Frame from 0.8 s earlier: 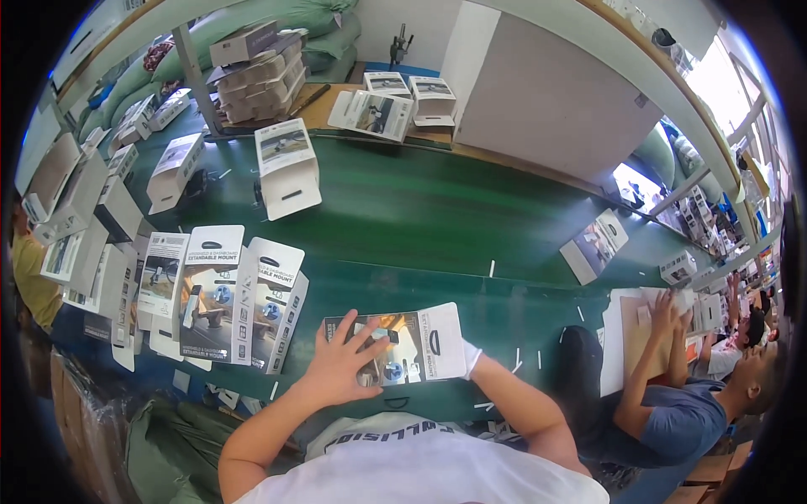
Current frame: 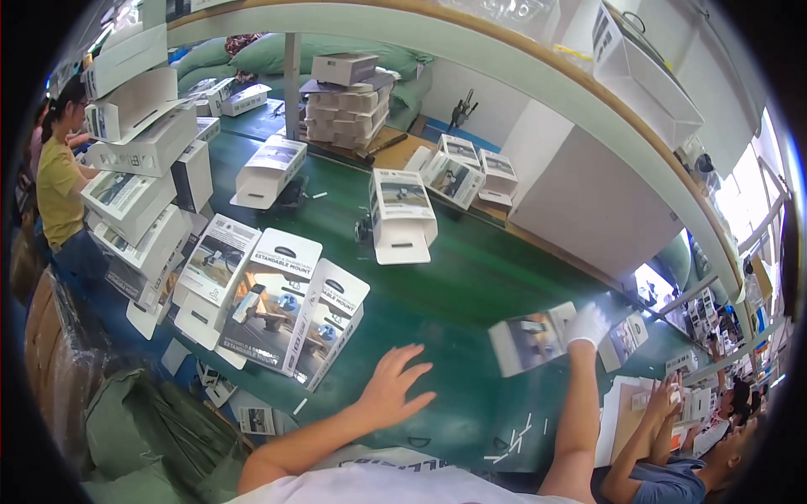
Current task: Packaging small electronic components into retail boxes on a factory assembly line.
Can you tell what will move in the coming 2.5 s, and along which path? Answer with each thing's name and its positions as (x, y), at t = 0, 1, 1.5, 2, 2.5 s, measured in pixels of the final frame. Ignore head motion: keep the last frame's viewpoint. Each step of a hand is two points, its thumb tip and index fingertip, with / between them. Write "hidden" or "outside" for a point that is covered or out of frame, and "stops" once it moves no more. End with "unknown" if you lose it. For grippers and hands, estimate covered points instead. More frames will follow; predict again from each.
white printed retail box: (533, 340) (596, 332) stops
white printed retail box: (402, 213) (442, 384) (437, 392) (430, 383) (441, 381)
black mount in clear plastic tray: (366, 231) (366, 231) (366, 231) (366, 231) (484, 274)
left hand: (432, 396)/(431, 363) (422, 423)/(419, 368) (412, 432)/(407, 378) (411, 424)/(409, 371) (407, 419)/(409, 366)
right hand: (573, 317)/(585, 313) (470, 372)/(473, 369) (471, 384)/(469, 380) (445, 410)/(453, 383) (506, 270)/(516, 280)

